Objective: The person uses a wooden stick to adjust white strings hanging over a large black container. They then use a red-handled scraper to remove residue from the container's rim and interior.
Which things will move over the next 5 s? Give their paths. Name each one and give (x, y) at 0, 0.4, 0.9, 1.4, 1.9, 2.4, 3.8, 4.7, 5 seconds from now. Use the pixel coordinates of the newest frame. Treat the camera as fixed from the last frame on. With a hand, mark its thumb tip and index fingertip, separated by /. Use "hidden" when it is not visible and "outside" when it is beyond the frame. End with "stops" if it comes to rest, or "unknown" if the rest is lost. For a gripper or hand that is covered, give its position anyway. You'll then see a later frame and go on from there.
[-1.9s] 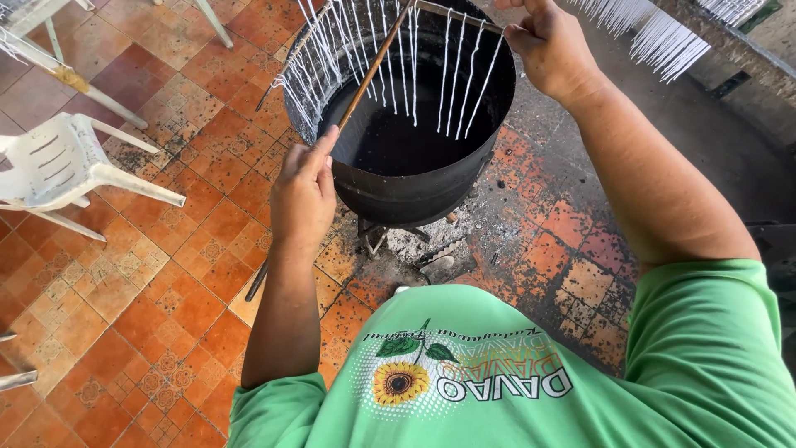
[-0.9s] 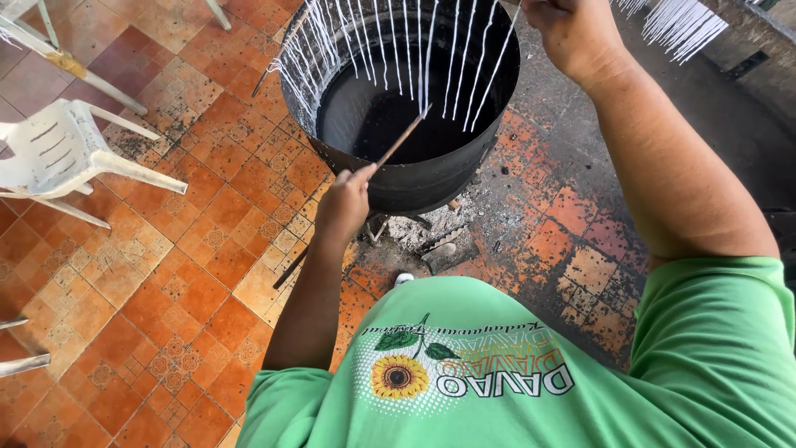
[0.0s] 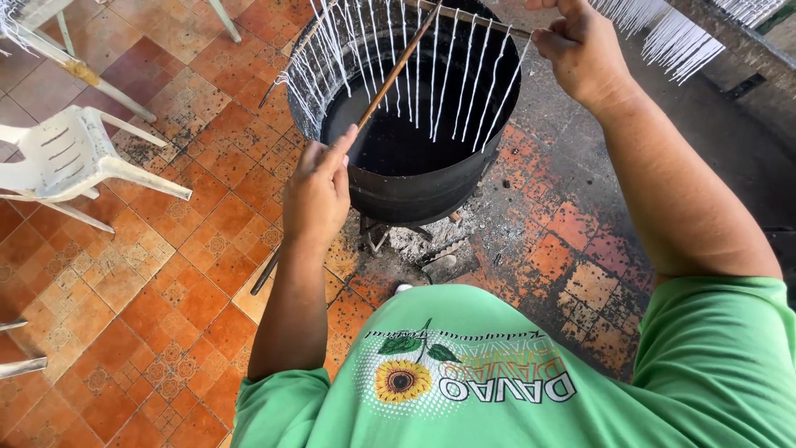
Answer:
wooden stick: (351, 134) (344, 135) (338, 138) (321, 131) (295, 127) (304, 133) (271, 130) (267, 134) (271, 139)
rod with hanging white strings: (442, 11) (442, 12) (442, 14) (442, 14) (441, 11) (437, 15) (424, 21) (425, 22) (433, 24)
left hand: (341, 160)/(350, 125) (334, 163)/(343, 128) (327, 167)/(334, 128) (316, 160)/(319, 123) (294, 151)/(295, 117) (301, 156)/(306, 121) (270, 156)/(270, 117) (265, 154)/(267, 122) (267, 158)/(273, 126)
right hand: (543, 36)/(530, 11) (545, 40)/(533, 16) (546, 42)/(535, 18) (547, 42)/(537, 20) (548, 42)/(539, 20) (552, 46)/(542, 23) (546, 53)/(536, 30) (550, 57)/(539, 35) (555, 57)/(546, 34)

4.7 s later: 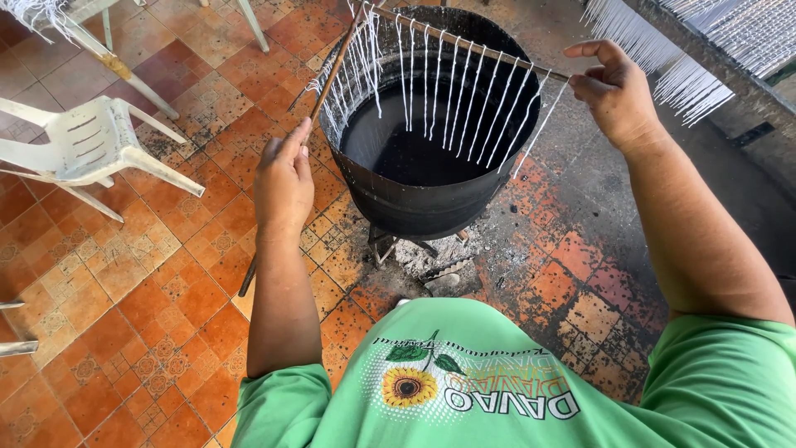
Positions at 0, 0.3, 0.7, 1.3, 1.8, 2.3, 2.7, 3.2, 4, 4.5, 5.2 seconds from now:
wooden stick: (306, 131) (310, 135) (321, 149) (324, 201) (324, 165) (307, 213) (327, 144) (355, 114) (453, 87) (631, 174) (782, 119)
rod with hanging white strings: (463, 42) (469, 44) (475, 42) (487, 32) (482, 33) (489, 36) (491, 42) (506, 43) (680, 144) (795, 271) outside
left hand: (302, 149)/(307, 120) (303, 153)/(312, 123) (323, 151)/(330, 122) (331, 197)/(339, 179) (331, 162)/(336, 137) (319, 206)/(324, 186) (318, 168)/(324, 140) (346, 134)/(359, 104) (453, 94)/(463, 65) (655, 173)/(658, 156) (768, 154)/(764, 158)
right hand: (577, 82)/(567, 62) (581, 82)/(574, 61) (586, 79)/(576, 58) (598, 70)/(588, 46) (596, 72)/(583, 49) (594, 71)/(584, 50) (597, 79)/(588, 58) (615, 93)/(608, 69) (784, 223)/(793, 197) outside outside

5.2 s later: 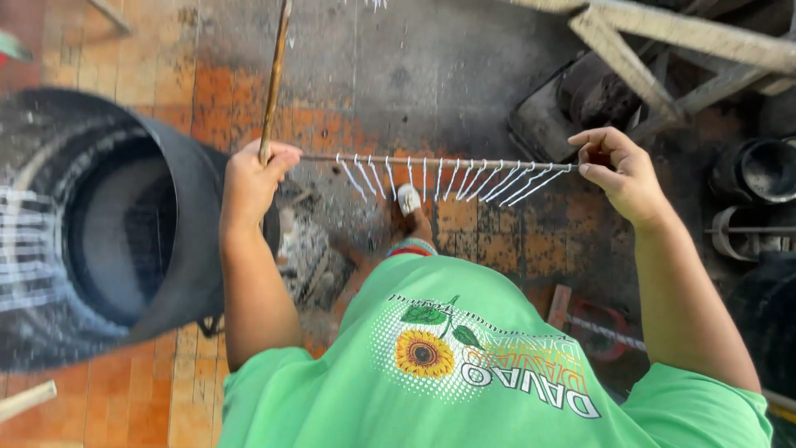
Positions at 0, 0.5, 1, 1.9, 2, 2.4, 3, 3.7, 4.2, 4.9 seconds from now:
wooden stick: (270, 112) outside outside outside outside outside outside (357, 51) hidden hidden
rod with hanging white strings: (435, 162) outside outside outside outside outside outside outside outside hidden
left hand: (294, 152)/(297, 156) outside outside outside outside outside outside (377, 61)/(371, 76) (451, 256)/(451, 255) (459, 323)/(457, 323)
right hand: (583, 167)/(576, 142) outside outside outside outside outside outside outside (392, 10)/outside (431, 145)/(439, 140)

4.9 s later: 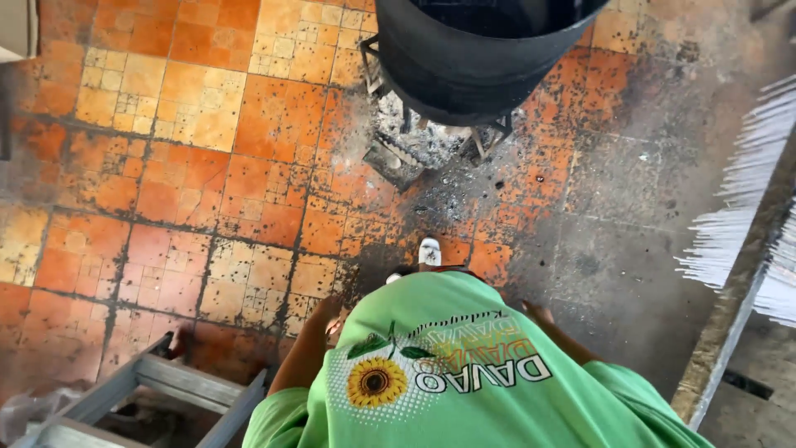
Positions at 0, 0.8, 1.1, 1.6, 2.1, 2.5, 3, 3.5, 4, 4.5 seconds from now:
wooden stick: hidden hidden (295, 184) (278, 169) (282, 74) (592, 190) (746, 113) (763, 34) outside outside
left hand: (342, 288)/(342, 285) (245, 233)/(246, 238) (279, 199)/(285, 199) (276, 177)/(282, 176) (307, 139)/(309, 131) (531, 206)/(536, 199) (432, 200)/(424, 200) (541, 126)/(536, 127) outside outside
right hand: (522, 289)/(526, 297) (432, 297)/(446, 301) (460, 266)/(453, 271) (451, 273)/(446, 279) (385, 209)/(391, 200) (586, 262)/(584, 254) (710, 186)/(709, 173) (757, 92)/(751, 85) outside outside

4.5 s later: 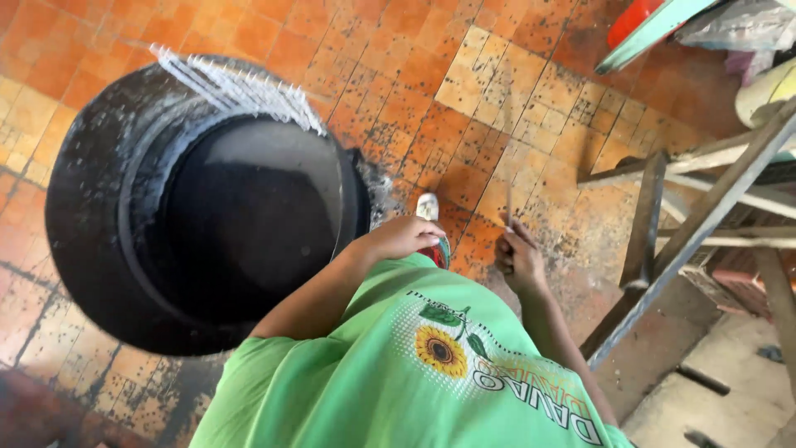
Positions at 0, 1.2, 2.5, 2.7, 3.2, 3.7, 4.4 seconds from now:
wooden stick: (509, 180) outside outside outside hidden hidden hidden
red-handled scraper: hidden outside outside outside (592, 5) (650, 51) (517, 241)
left hand: (439, 243)/(445, 240) outside outside outside (582, 47)/(578, 60) (618, 98)/(604, 115) (505, 261)/(486, 278)
right hand: (515, 227)/(509, 217) outside outside outside outside (464, 25)/(442, 27) (417, 180)/(415, 188)

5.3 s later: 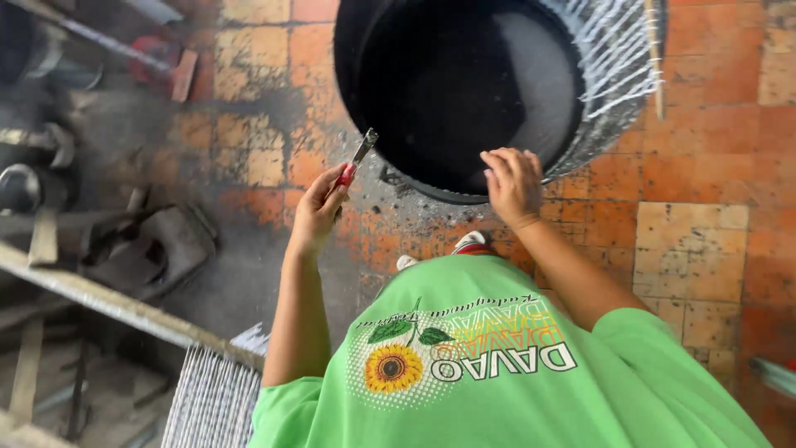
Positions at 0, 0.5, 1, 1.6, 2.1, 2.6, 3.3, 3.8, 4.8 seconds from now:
red-handled scraper: (353, 165) (428, 131) (396, 111) (382, 96) (458, 153) (504, 158) (564, 130) (580, 121) (547, 134)
left hand: (343, 187)/(342, 165) (419, 124)/(429, 122) (389, 104)/(403, 115) (378, 90)/(391, 107) (447, 152)/(467, 154) (497, 163)/(524, 154) (541, 145)/(569, 130) (558, 135)/(583, 120) (532, 140)/(555, 132)
right hand: (488, 170)/(484, 154) (497, 202)/(554, 183) (436, 172)/(502, 171) (431, 174)/(500, 184) (432, 171)/(498, 185) (431, 175)/(498, 184) (429, 183)/(491, 189) (448, 178)/(495, 175) (472, 183)/(508, 179)

